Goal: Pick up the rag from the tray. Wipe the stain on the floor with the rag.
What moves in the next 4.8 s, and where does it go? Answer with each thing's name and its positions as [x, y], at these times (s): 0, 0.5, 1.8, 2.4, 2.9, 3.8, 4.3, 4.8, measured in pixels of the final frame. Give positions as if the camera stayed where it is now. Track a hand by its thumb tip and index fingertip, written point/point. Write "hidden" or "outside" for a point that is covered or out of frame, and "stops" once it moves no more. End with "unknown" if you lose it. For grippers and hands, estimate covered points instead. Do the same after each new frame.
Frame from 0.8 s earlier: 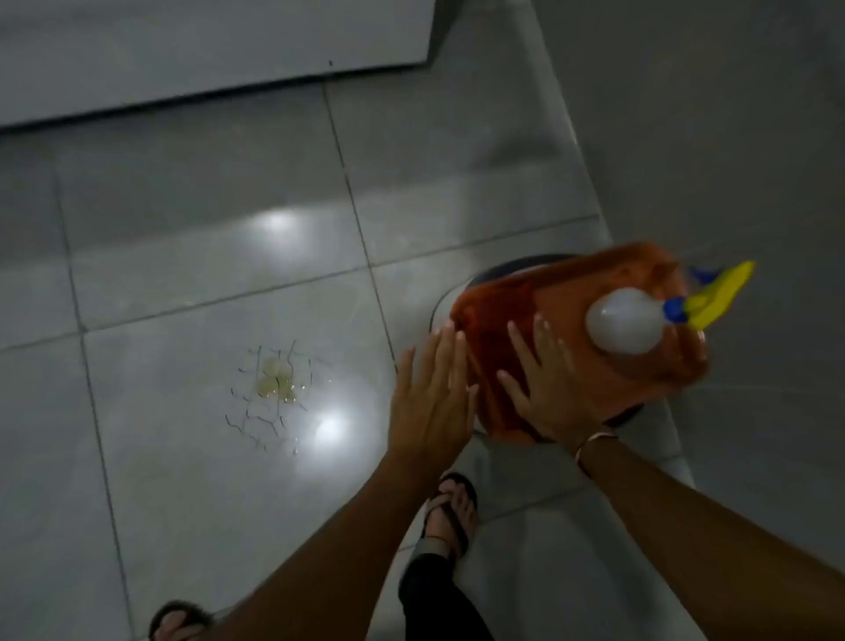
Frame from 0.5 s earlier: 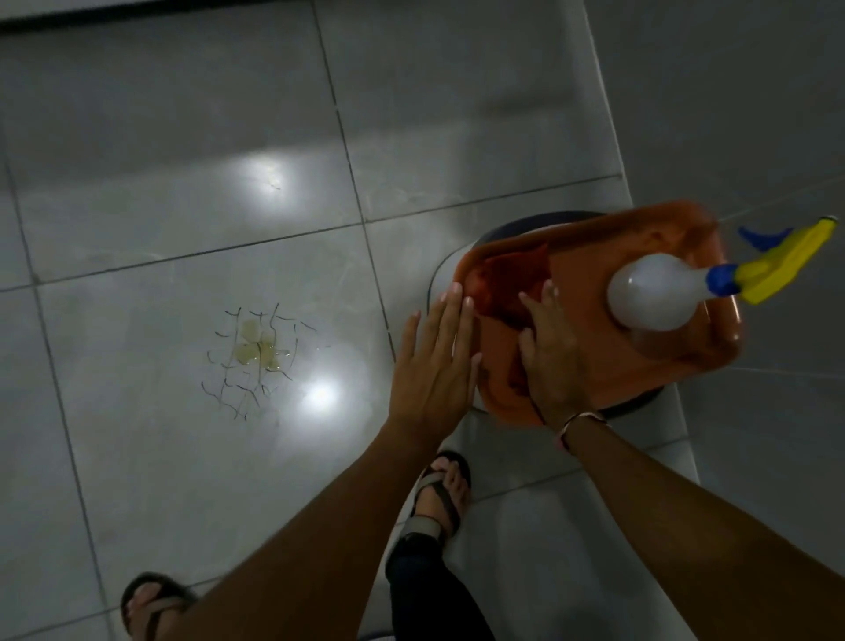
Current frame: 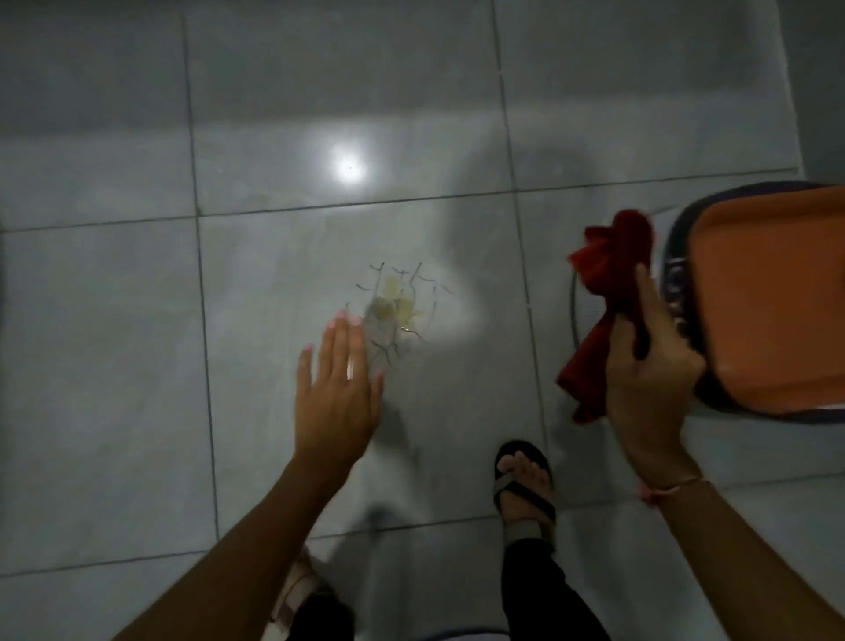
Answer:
red rag: [607, 304] [417, 253] [389, 281] [364, 273] [448, 282] [369, 386] [347, 276] [394, 388]
left hand: [377, 370]/[349, 327] [275, 377]/[259, 345] [275, 379]/[257, 347] [274, 378]/[256, 346] [275, 378]/[257, 345] [275, 379]/[258, 346] [274, 378]/[257, 346] [286, 387]/[265, 360]
right hand: [623, 319]/[644, 271] [393, 265]/[406, 229] [377, 299]/[375, 265] [349, 291]/[348, 255] [435, 290]/[437, 254] [362, 411]/[345, 380] [330, 297]/[325, 262] [401, 413]/[372, 383]

